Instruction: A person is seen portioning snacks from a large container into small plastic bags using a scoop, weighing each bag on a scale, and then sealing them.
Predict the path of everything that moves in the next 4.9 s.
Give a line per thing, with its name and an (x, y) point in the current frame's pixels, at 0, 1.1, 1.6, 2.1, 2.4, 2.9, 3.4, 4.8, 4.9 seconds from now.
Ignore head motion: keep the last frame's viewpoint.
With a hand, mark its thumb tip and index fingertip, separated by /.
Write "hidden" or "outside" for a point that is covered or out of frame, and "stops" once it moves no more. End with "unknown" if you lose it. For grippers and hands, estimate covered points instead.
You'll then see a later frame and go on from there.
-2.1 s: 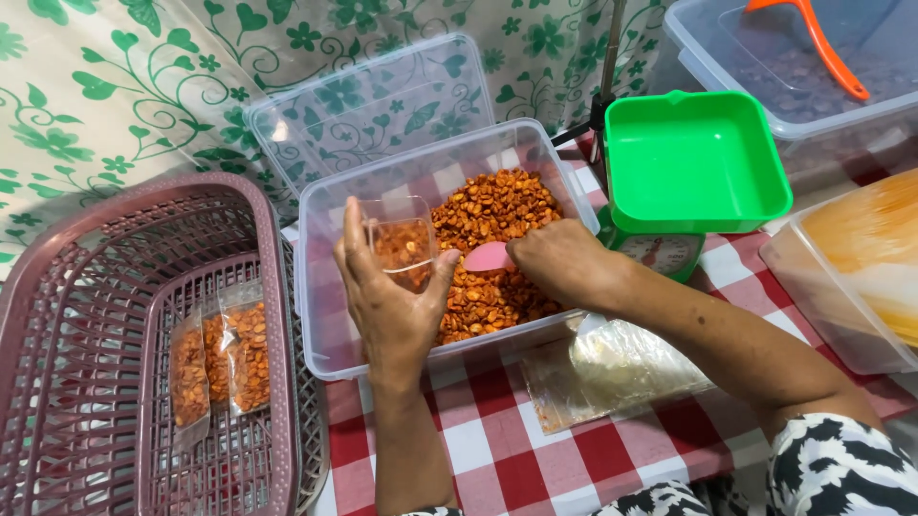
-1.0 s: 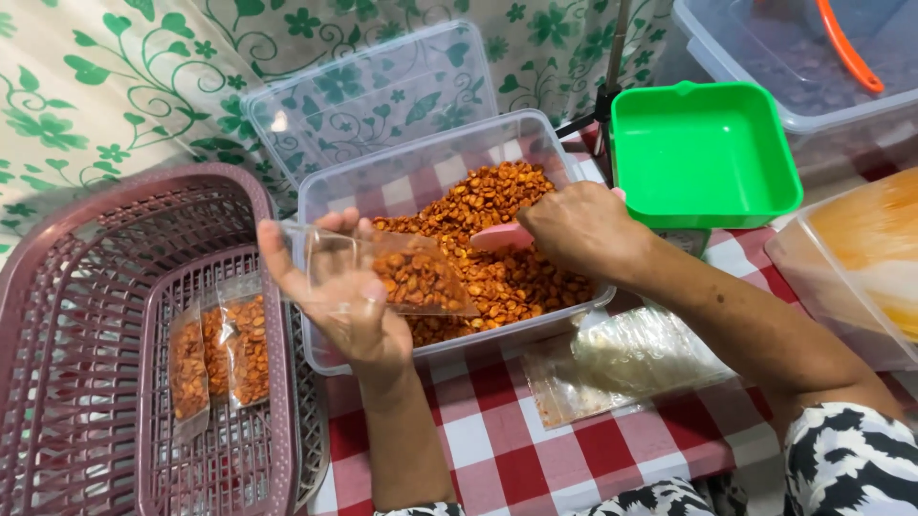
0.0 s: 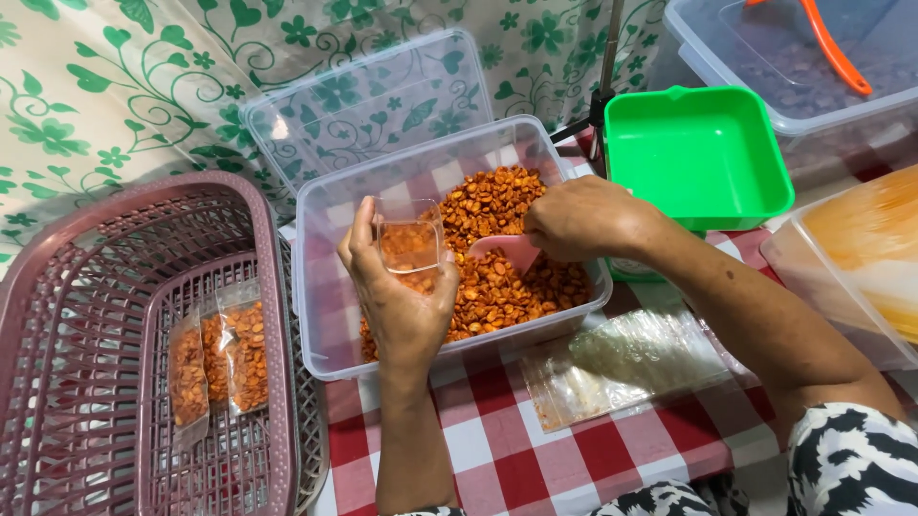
pink plastic scoop: (511, 251) (526, 179) (485, 192) (467, 204) (486, 168) (487, 263) (486, 259) hidden hidden
clear zip bag of orange snacks: (409, 248) (428, 249) (438, 247) (437, 247) (431, 243) (399, 247) (388, 260) (503, 213) (503, 212)
left hand: (446, 258)/(366, 197) (458, 267)/(388, 199) (467, 266)/(398, 202) (469, 252)/(391, 199) (461, 250)/(388, 201) (450, 245)/(342, 207) (429, 255)/(308, 229) (504, 269)/(455, 215) (505, 266)/(452, 216)
right hand: (523, 244)/(557, 244) (569, 173)/(596, 186) (529, 189)/(565, 209) (563, 214)/(544, 228) (550, 169)/(561, 191) (543, 267)/(532, 264) (542, 259)/(539, 275) (511, 271)/(503, 231) (508, 284)/(500, 224)

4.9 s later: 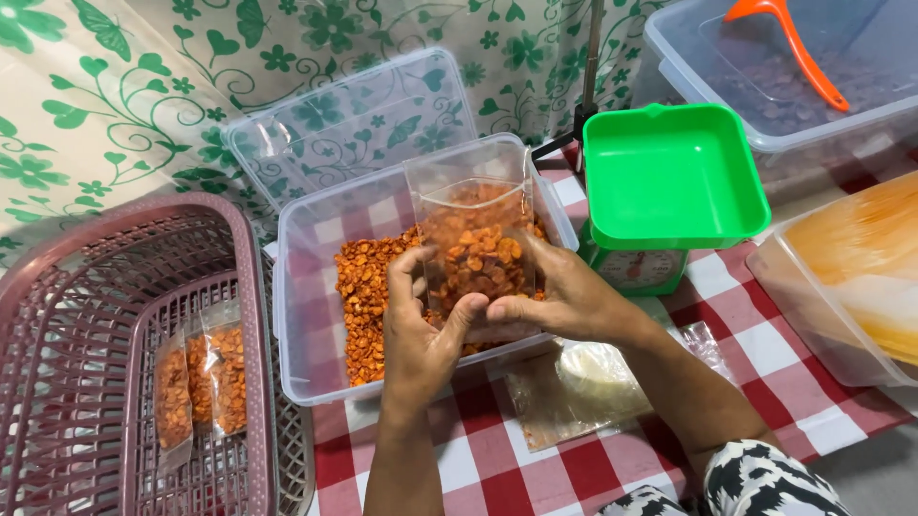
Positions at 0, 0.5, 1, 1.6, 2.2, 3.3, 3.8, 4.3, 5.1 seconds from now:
clear zip bag of orange snacks: (478, 236) (483, 231) (484, 226) (482, 228) (483, 224) (691, 202) (703, 203) (677, 220) (678, 211)
left hand: (479, 292)/(428, 240) (497, 306)/(438, 219) (503, 311)/(440, 221) (500, 310)/(438, 217) (481, 298)/(435, 223) (623, 212)/(632, 204) (635, 220)/(642, 210) (622, 244)/(633, 199) (647, 249)/(648, 194)
right hand: (483, 309)/(474, 248) (484, 294)/(482, 206) (496, 289)/(491, 201) (493, 275)/(490, 196) (496, 275)/(492, 194) (697, 216)/(679, 166) (730, 217)/(699, 170) (712, 261)/(702, 185) (681, 220)/(671, 182)

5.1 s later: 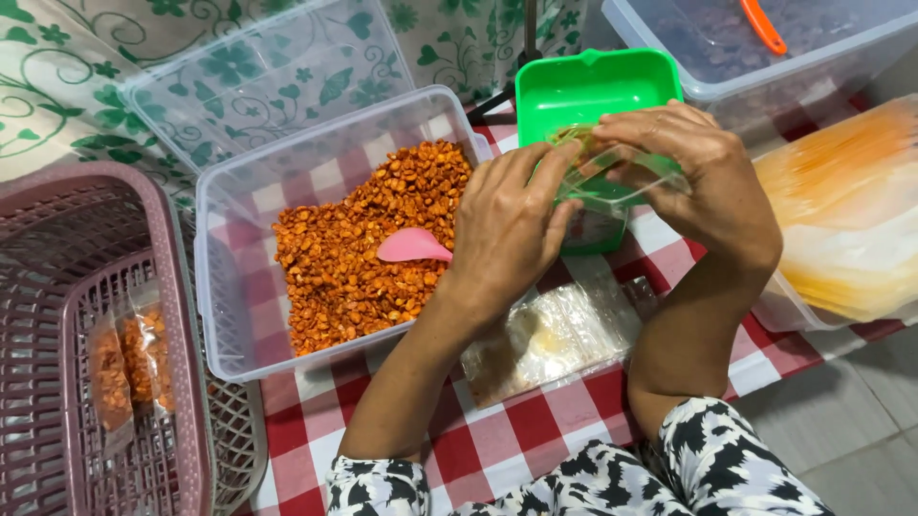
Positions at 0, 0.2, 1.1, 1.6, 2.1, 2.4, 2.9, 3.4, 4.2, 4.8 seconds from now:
clear zip bag of orange snacks: (605, 165) (614, 160) (469, 303) (468, 330) (468, 337) (471, 341) (487, 336) (482, 320) (491, 328) (495, 337)
left hand: (577, 205)/(575, 147) (599, 206)/(592, 134) (463, 317)/(434, 269) (452, 304)/(457, 293) (449, 301)/(456, 300) (450, 304)/(462, 305) (471, 307)/(477, 300) (453, 303)/(458, 301) (472, 307)/(474, 310) (479, 312)/(477, 311)
right hand: (608, 173)/(597, 133) (641, 188)/(611, 132) (529, 262)/(525, 259) (490, 278)/(491, 284) (494, 285)/(490, 294) (499, 291)/(495, 303) (491, 302)/(493, 312) (497, 295)/(501, 305) (489, 297)/(496, 303) (483, 312)/(485, 311)

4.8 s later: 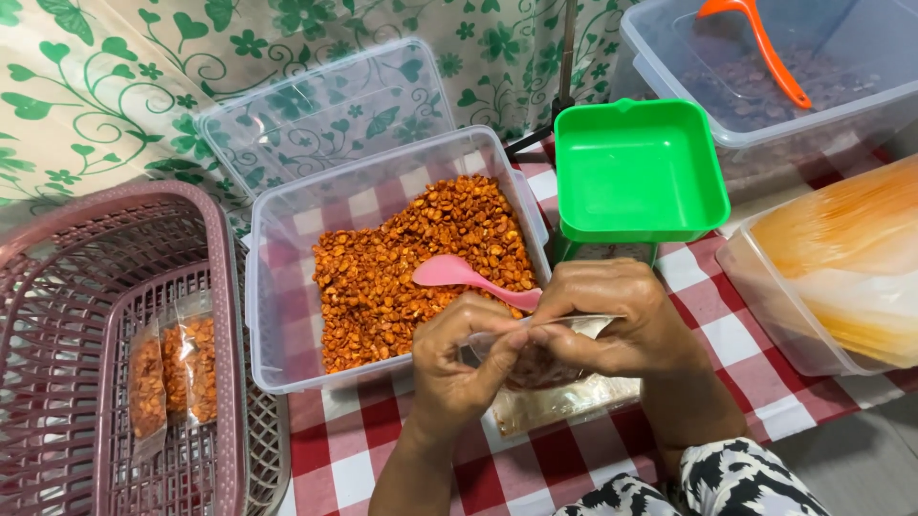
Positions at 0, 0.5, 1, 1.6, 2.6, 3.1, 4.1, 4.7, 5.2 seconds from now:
clear zip bag of orange snacks: (539, 358) (533, 282) (473, 292) (448, 245) (464, 263) (473, 258) (472, 305) (457, 303) (422, 299)
left hand: (523, 335)/(521, 334) (532, 352)/(495, 253) (438, 316)/(378, 247) (459, 287)/(389, 223) (485, 293)/(399, 221) (490, 303)/(425, 223) (409, 319)/(437, 253) (439, 322)/(413, 267) (380, 349)/(377, 293)
right hand: (531, 333)/(531, 333) (602, 225)/(598, 222) (552, 258)/(566, 192) (520, 262)/(512, 247) (516, 274)/(494, 218) (504, 296)/(503, 206) (523, 290)/(490, 269) (522, 278)/(451, 245) (448, 302)/(439, 250)

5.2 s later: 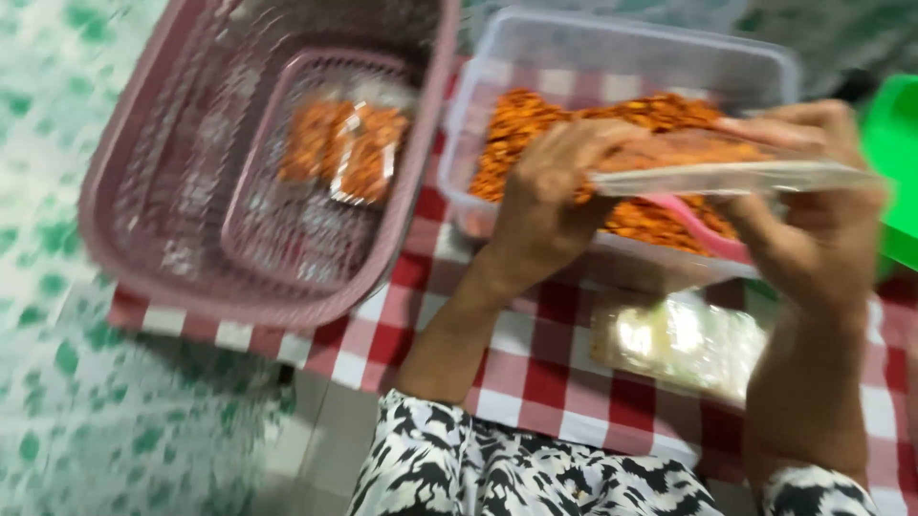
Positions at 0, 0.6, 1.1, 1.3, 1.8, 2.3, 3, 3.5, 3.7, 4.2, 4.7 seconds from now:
clear zip bag of orange snacks: (703, 161) (377, 113) (280, 205) (306, 219) (319, 214) (334, 209) stops
empty clear zip bag: hidden hidden hidden hidden hidden hidden (754, 329) (801, 334) (853, 335) (792, 260) (771, 254)
left hand: (636, 188)/(644, 136) (379, 136)/(342, 96) (257, 206)/(291, 190) (275, 210)/(287, 215) (397, 148)/(409, 96) (743, 300)/(741, 295) (735, 374)/(778, 297) (796, 396)/(874, 299) (828, 404)/outside (776, 349)/(830, 177) (795, 310)/(845, 196)
right hand: (716, 180)/(731, 122) (448, 167)/(415, 92) (392, 202)/(374, 121) (438, 221)/(408, 151) (663, 253)/(628, 184) (821, 290)/(822, 248) (751, 339)/(754, 314) (829, 353)/(806, 318) (896, 354)/(882, 281) (801, 273)/(812, 229) (817, 298)/(796, 278)

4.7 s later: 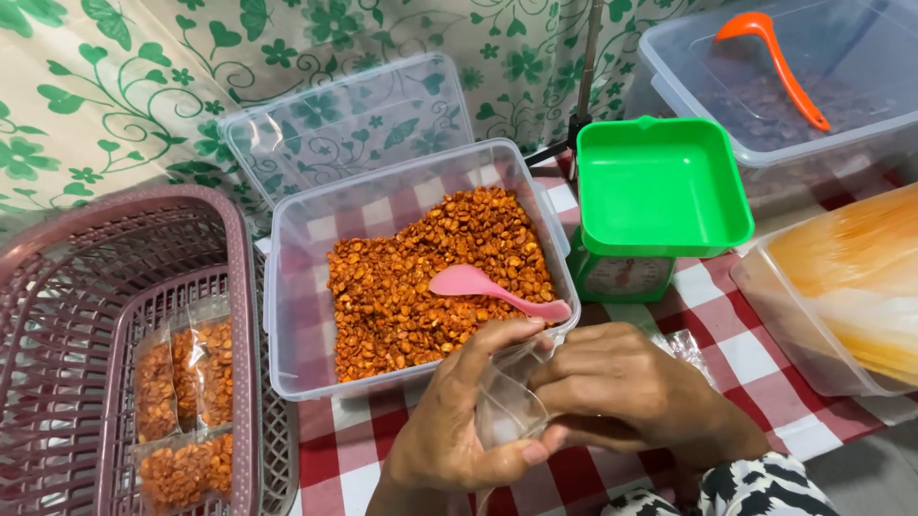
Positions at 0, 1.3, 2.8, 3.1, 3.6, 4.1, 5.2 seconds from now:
pink plastic scoop: (479, 284) (479, 284) (461, 279) (453, 262) (382, 207) hidden (483, 257)
empty clear zip bag: (509, 401) (440, 459) (389, 263) (356, 267) (353, 263) stops
left hand: (549, 440)/(539, 327) (412, 514)/(374, 416) (430, 278)/(354, 226) (398, 271)/(315, 230) (394, 270)/(313, 231) stops
right hand: (546, 436)/(540, 409) (598, 410)/(586, 356) (504, 276)/(520, 288) (485, 249)/(498, 259) (410, 192)/(412, 203) (374, 259)/(379, 259) (523, 219)/(503, 215)

